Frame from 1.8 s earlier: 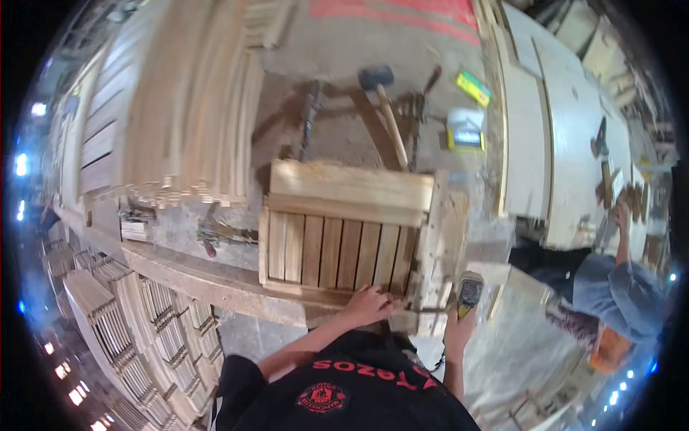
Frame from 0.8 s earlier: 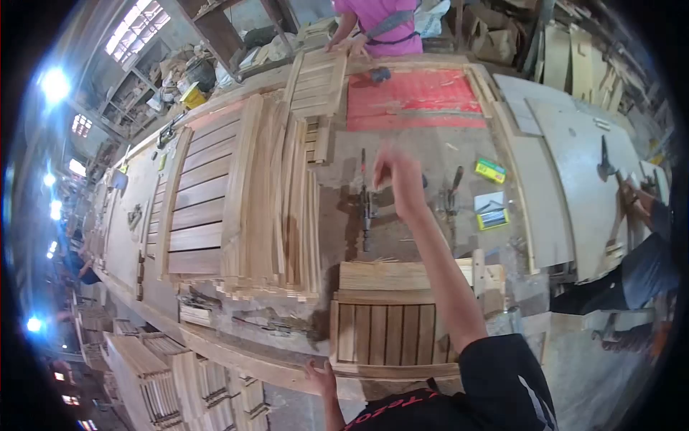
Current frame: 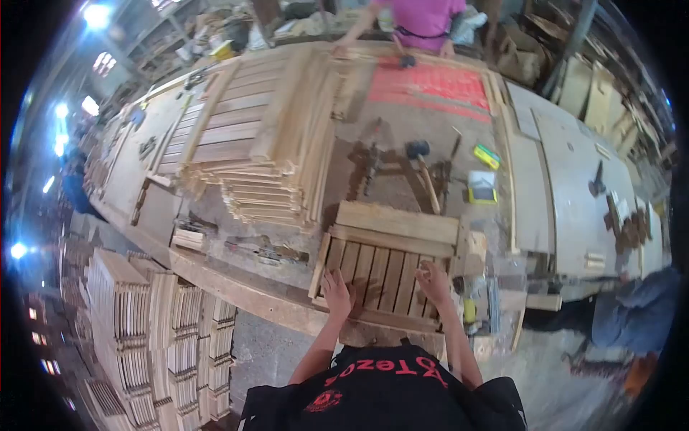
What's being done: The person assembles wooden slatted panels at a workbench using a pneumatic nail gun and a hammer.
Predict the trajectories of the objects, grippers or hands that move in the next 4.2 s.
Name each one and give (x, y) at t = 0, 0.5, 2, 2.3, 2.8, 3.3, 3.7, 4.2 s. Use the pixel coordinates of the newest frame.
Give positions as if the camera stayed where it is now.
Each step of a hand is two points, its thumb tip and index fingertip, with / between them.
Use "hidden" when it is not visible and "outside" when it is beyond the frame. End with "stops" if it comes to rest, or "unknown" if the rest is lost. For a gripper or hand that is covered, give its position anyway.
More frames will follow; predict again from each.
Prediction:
slatted wooden panel: (382, 278) (382, 277) (162, 200) (173, 131) (185, 125) stops
slatted wooden panel: (239, 113) (239, 113) (239, 113) (239, 113) (239, 113) (233, 115) (249, 129) (363, 286)
left hand: (348, 286)/(335, 271) (344, 273)/(323, 265) (126, 267)/(136, 255) (129, 180)/(140, 176) (226, 275)/(230, 278) (216, 251)/(226, 249) (225, 236)/(254, 225) (289, 262)/(291, 256)
right hand: (417, 273)/(423, 263) (431, 324)/(433, 320) (103, 203)/(96, 185) (161, 228)/(162, 210) (239, 181)/(258, 170) (255, 127)/(284, 124) (292, 147)/(307, 149) (359, 339)/(363, 331)

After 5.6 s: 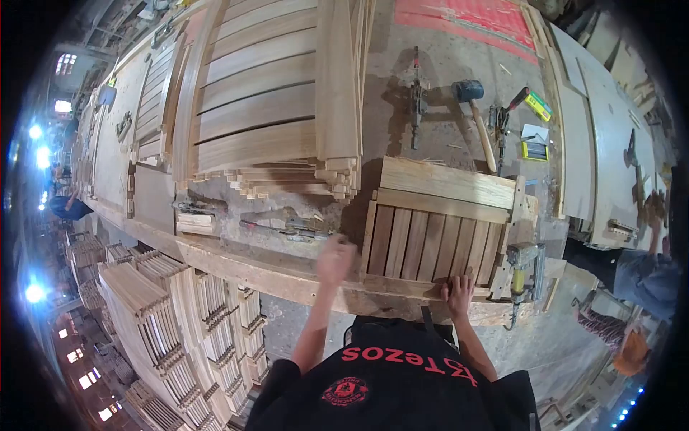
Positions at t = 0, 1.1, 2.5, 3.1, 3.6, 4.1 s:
pneumatic nail gun: (524, 269) (524, 269) (526, 266) (515, 244) (510, 242) (451, 225)
red-handled toggle clamp: (291, 227) (291, 227) (291, 227) (328, 228) (327, 231) (312, 233)
left hand: (336, 248)/(331, 238) (460, 89)/(454, 88) (364, 237)/(359, 244) (332, 224)/(328, 228) (328, 223)/(326, 225) (326, 221)/(324, 222)
right hand: (447, 285)/(453, 281) (531, 128)/(539, 125) (510, 284)/(529, 267) (518, 245)/(516, 249) (506, 240)/(505, 247) (449, 228)/(449, 234)

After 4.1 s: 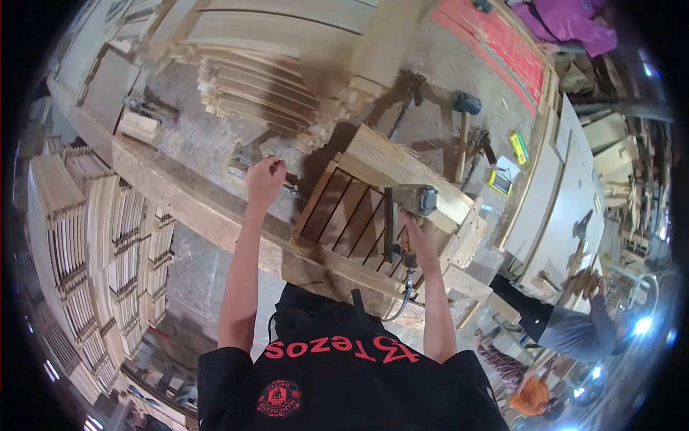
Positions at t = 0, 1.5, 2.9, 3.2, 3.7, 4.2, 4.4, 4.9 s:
pneumatic nail gun: (407, 213) (340, 284) (415, 315) (415, 313) (454, 293) (464, 275) (460, 274) (451, 242)
red-handled toggle clamp: (258, 172) (247, 169) (281, 175) (285, 176) (254, 167) stops
red-handled toggle clamp: (409, 97) (409, 97) (409, 97) (409, 97) (409, 97) (419, 84) stops
left hand: (282, 163)/(280, 164) (286, 164)/(281, 163) (269, 154)/(270, 157) (268, 155)/(271, 158) (259, 196)/(241, 188) (431, 66)/(453, 86) (517, 35)/(521, 55) (309, 216)/(302, 207)
right hand: (407, 216)/(405, 222) (345, 303)/(355, 277) (410, 332)/(422, 313) (410, 332)/(423, 314) (450, 301)/(448, 303) (475, 275)/(470, 277) (471, 278)/(474, 280) (444, 247)/(441, 252)

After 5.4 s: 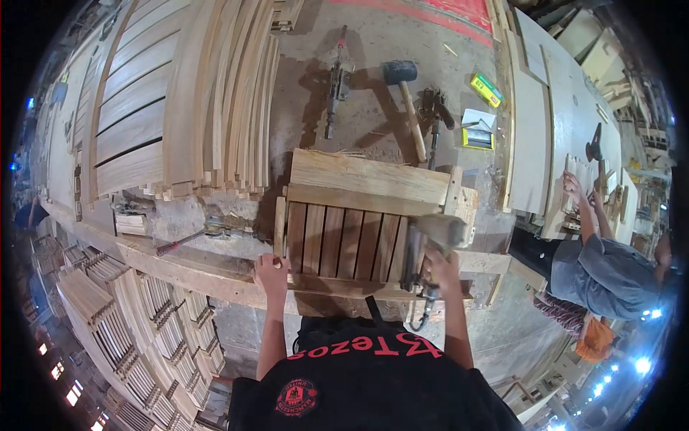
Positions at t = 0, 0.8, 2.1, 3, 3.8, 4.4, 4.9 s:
pneumatic nail gun: (433, 242) (463, 269) (463, 269) hidden hidden hidden hidden
slatted wooden panel: (347, 244) (354, 240) (357, 232) (170, 289) (82, 154) (105, 110) (107, 108)
left hand: (281, 261)/(275, 260) (311, 248)/(281, 240) (311, 249)/(282, 242) (112, 322)/(117, 311) (75, 218)/(83, 211) (78, 148)/(81, 164) (79, 152)/(82, 165)
right hand: (430, 252)/(429, 256) (370, 205)/(386, 180) (389, 187)/(411, 168) (192, 369)/(218, 354) (51, 128)/(55, 108) (90, 63)/(104, 49) (97, 64)/(106, 54)

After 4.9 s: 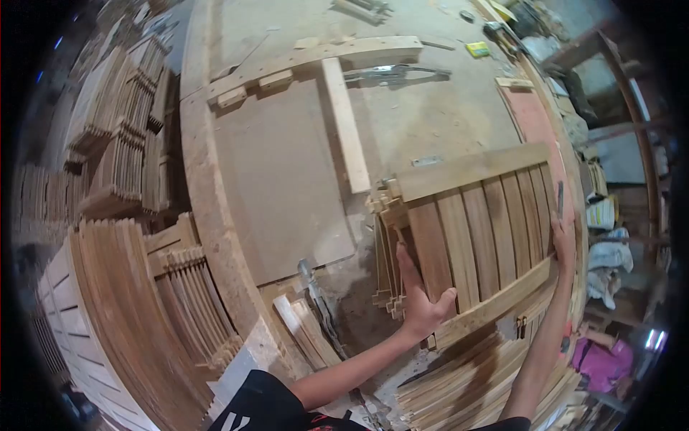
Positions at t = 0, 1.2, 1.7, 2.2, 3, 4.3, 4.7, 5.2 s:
slatted wooden panel: (479, 239) (526, 275) (525, 286) (534, 282) (542, 295) hidden (526, 337) (526, 337)
left hand: (451, 288)/(401, 247) (501, 150)/(475, 159) (491, 147)/(461, 155) (475, 147)/(442, 160) (532, 162)/(517, 156) outside outside outside
right hand: (553, 213)/(553, 210) (514, 309)/(508, 289) (469, 324)/(462, 309) (474, 323)/(466, 311) (536, 332)/(528, 317) outside outside outside

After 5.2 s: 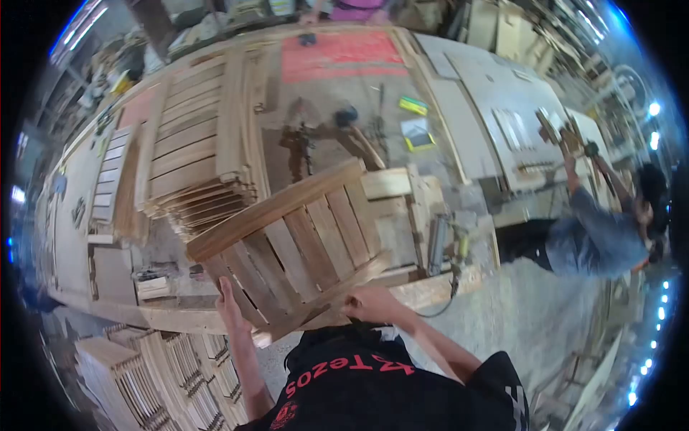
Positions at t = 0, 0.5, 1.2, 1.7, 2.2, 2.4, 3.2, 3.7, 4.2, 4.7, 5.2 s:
slatted wooden panel: (293, 253) (347, 258) (354, 246) (356, 248) (355, 252) (354, 253) (355, 248) stops
red-handled toggle clamp: (236, 270) (236, 270) (236, 270) (236, 270) (236, 270) (249, 259) (244, 262) (246, 257) (253, 260) (255, 258) (260, 268)
left hand: (223, 277)/(234, 276) (294, 254)/(294, 263) (296, 270)/(284, 272) (284, 271)/(279, 276) (175, 274)/(191, 264) (244, 264)/(248, 273) (219, 258)/(224, 269) (241, 266)/(240, 272) (266, 272)/(260, 273) (252, 252)/(253, 260) (253, 261)/(254, 268)
right hand: (342, 311)/(347, 299) (368, 278)/(373, 276) (382, 271)/(386, 268) (381, 271)/(386, 265) (381, 272)/(386, 266) (382, 271)/(387, 266) (347, 272)/(350, 261) (292, 293)/(293, 269) (392, 239)/(395, 237) (385, 88)/(388, 93) (383, 100)/(384, 116)

